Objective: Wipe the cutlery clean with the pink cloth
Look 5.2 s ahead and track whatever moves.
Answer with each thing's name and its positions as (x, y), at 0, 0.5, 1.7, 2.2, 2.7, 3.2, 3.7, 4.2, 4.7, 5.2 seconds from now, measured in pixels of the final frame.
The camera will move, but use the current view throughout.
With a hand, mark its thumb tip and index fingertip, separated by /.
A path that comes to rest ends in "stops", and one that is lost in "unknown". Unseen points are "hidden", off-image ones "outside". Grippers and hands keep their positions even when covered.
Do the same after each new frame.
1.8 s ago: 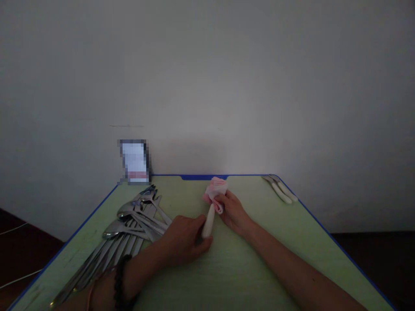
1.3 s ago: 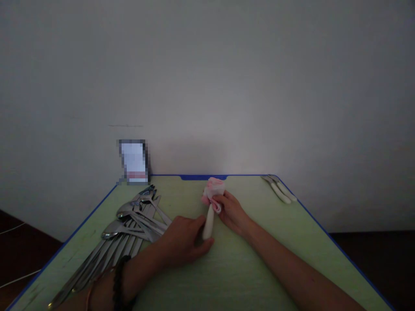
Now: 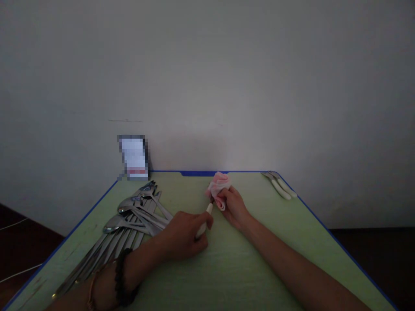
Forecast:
pink and white cloth: (219, 187) (215, 186) (210, 191) (212, 192) stops
left hand: (201, 235)/(209, 227) (209, 230)/(208, 225) (204, 234)/(208, 229) stops
right hand: (218, 194)/(218, 188) (213, 185)/(212, 187) (208, 192)/(207, 193) (212, 196)/(210, 190) (214, 197)/(213, 191) (213, 197)/(213, 192) (213, 194)/(212, 190) (212, 190)/(211, 187) (212, 190)/(210, 194) (209, 192)/(208, 194)

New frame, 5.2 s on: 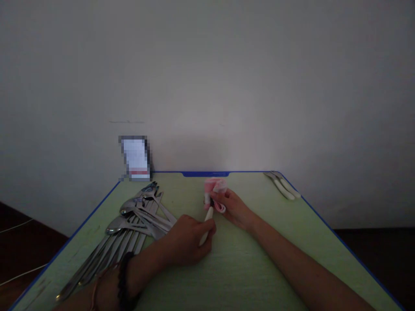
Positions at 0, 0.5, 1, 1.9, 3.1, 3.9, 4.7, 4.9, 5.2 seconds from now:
white-handled fork: (210, 213) (210, 213) (207, 212) (208, 211) (208, 211) (205, 214) (207, 187) (203, 168) (206, 175)
pink and white cloth: (215, 193) (216, 193) (210, 193) (214, 185) (212, 188) (210, 192) (219, 178) (219, 171) (234, 183)
left hand: (207, 237)/(210, 235) (207, 237)/(210, 235) (206, 235)/(210, 231) (206, 235)/(210, 235) (206, 236)/(209, 234) (201, 241)/(207, 236) (209, 195)/(211, 195) (200, 168)/(201, 162) (195, 175)/(198, 176)
right hand: (211, 193)/(210, 196) (211, 193)/(212, 193) (214, 192)/(212, 194) (217, 187)/(215, 185) (217, 186)/(214, 191) (209, 193)/(210, 196) (218, 180)/(216, 181) (217, 168)/(213, 170) (235, 184)/(225, 184)

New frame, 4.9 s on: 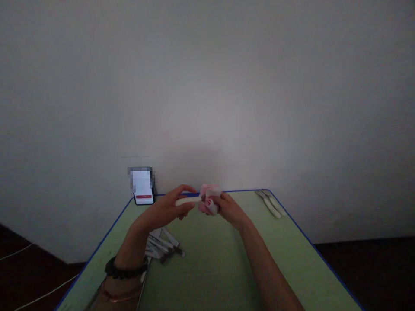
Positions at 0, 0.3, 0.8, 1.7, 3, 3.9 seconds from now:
white-handled fork: (196, 200) (199, 206) (190, 207) (188, 207) (200, 198) (200, 196)
pink and white cloth: (210, 198) (220, 211) (211, 212) (210, 207) (215, 181) (216, 180)
left hand: (194, 201)/(196, 193) (190, 208)/(193, 206) (181, 212)/(190, 206) (184, 209)/(188, 210) (199, 209)/(194, 225) (199, 202)/(190, 226)
right hand: (209, 197)/(206, 197) (220, 212)/(214, 212) (210, 214)/(205, 218) (210, 209)/(197, 207) (217, 181)/(214, 174) (225, 179)/(219, 163)

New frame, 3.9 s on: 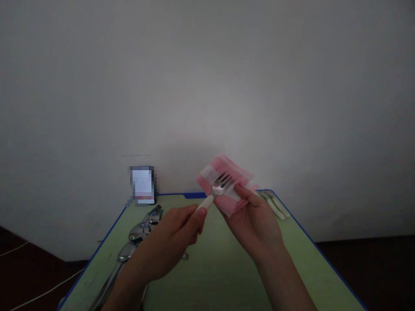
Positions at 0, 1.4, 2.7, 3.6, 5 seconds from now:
white-handled fork: (209, 200) (207, 204) (205, 226) (201, 231) (207, 208)
pink and white cloth: (225, 183) (226, 190) (227, 210) (212, 227) (224, 191)
left hand: (208, 208)/(198, 234) (208, 213)/(197, 231) (205, 237)/(188, 260) (205, 235)/(196, 242) (206, 219)/(193, 237)
right hand: (234, 182)/(228, 165) (235, 183)/(230, 173) (225, 214)/(214, 211) (221, 227)/(213, 233) (220, 194)/(214, 192)

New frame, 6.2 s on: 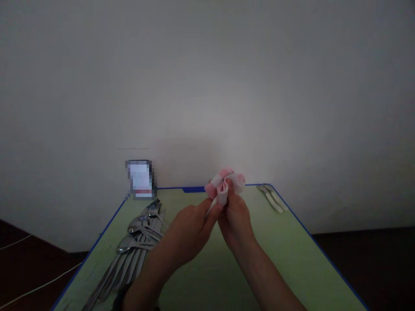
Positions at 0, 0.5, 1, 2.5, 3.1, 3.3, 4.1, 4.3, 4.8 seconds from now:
white-handled fork: (213, 203) (210, 200) (219, 203) hidden (195, 196) (194, 197) (201, 207) (203, 210) (208, 217)
pink and white cloth: (224, 185) (225, 182) (229, 182) (199, 217) (205, 212) (206, 216) (211, 240) (215, 231) (230, 229)
left hand: (219, 206)/(217, 217) (214, 207)/(203, 225) (215, 222)/(209, 230) (191, 195)/(193, 200) (193, 187)/(194, 193) (186, 184)/(185, 189) (207, 214)/(194, 235) (208, 209)/(200, 224) (194, 197)/(183, 218)
right hand: (225, 179)/(218, 183) (224, 179)/(216, 188) (229, 176)/(224, 177) (197, 204)/(192, 208) (201, 204)/(204, 209) (202, 212)/(207, 218) (203, 229)/(203, 239) (204, 221)/(207, 230) (223, 225)/(225, 230)

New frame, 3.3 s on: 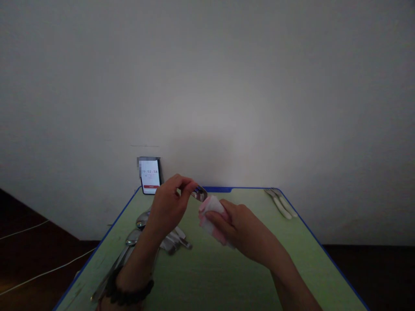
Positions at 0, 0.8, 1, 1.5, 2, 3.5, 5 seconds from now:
white-handled fork: (203, 197) (210, 207) (212, 210) (217, 218) hidden hidden (217, 226)
pink and white cloth: (214, 216) (219, 240) (223, 232) (240, 231) (231, 240) (220, 223) (229, 244)
left hand: (196, 183)/(194, 188) (216, 214)/(202, 234) (218, 210)/(208, 223) (204, 196)/(192, 217) (221, 210)/(206, 230) (213, 200)/(204, 221) (215, 218)/(213, 223)
right hand: (210, 212)/(214, 218) (211, 229)/(211, 239) (213, 221)/(215, 230) (232, 226)/(234, 232) (220, 233)/(220, 243) (211, 221)/(217, 223) (219, 244)/(214, 244)

